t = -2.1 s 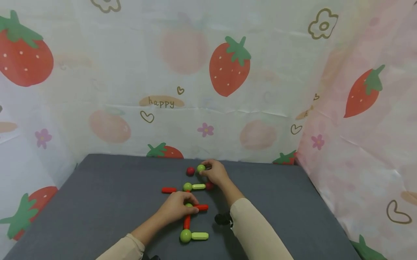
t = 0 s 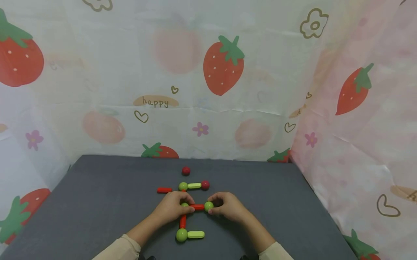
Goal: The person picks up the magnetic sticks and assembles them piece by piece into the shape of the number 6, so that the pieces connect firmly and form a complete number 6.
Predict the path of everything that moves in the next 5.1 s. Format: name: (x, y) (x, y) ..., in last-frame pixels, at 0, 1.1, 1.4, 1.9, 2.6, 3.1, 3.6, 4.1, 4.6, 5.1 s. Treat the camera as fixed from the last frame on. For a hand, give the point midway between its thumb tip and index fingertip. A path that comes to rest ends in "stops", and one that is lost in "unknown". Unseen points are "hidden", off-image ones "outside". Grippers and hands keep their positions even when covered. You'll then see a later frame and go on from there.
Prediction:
red magnetic stick: (164, 190) (164, 190) (164, 190) (164, 190) (165, 190) (165, 190) (168, 188) (181, 197) (191, 207) (200, 215)
left hand: (193, 201) (192, 199) (190, 193) (173, 180) (165, 186) (165, 186) (168, 185) (179, 193) (190, 202) (197, 209)

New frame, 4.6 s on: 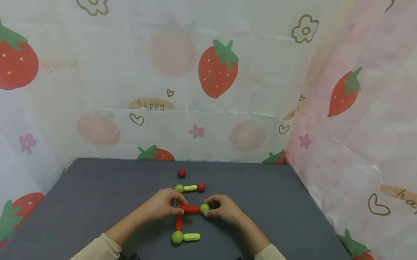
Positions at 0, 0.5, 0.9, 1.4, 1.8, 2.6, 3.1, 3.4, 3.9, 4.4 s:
red magnetic stick: (186, 209) (196, 217) (198, 220) stops
left hand: (185, 204) (193, 211) (195, 214) (194, 216) (193, 214) (191, 205) stops
right hand: (202, 203) (202, 203) (202, 203) (202, 202) (202, 202) (202, 203) (201, 201) (202, 201) (197, 216) (196, 218)

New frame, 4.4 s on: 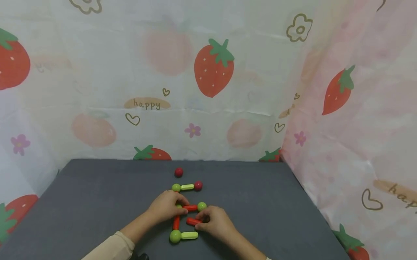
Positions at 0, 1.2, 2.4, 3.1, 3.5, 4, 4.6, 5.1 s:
red magnetic stick: (194, 222) (204, 215) (202, 214) stops
left hand: (188, 204) (186, 201) (186, 201) (186, 201) (186, 201) (185, 200) (183, 208) (184, 221)
right hand: (194, 217) (203, 211) (201, 211) stops

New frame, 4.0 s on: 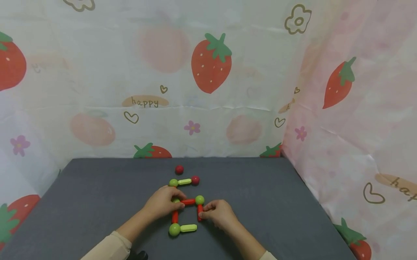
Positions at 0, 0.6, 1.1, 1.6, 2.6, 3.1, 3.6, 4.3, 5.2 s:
left hand: (185, 197) (184, 205) (184, 218) (185, 220) stops
right hand: (199, 208) (199, 208) (199, 209) (199, 209) (198, 208) (199, 210) (196, 180) (182, 164) (177, 165)

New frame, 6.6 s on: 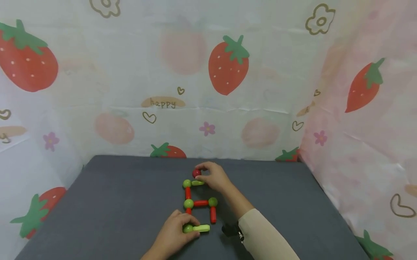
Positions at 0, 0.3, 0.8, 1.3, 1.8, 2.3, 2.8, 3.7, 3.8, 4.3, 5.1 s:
dark red magnetic ball: (197, 173) (199, 180) (205, 196) (212, 210) (216, 221) (215, 227) stops
right hand: (194, 170) (197, 177) (202, 191) (208, 204) (212, 215) (211, 220) (210, 223) (210, 211) stops

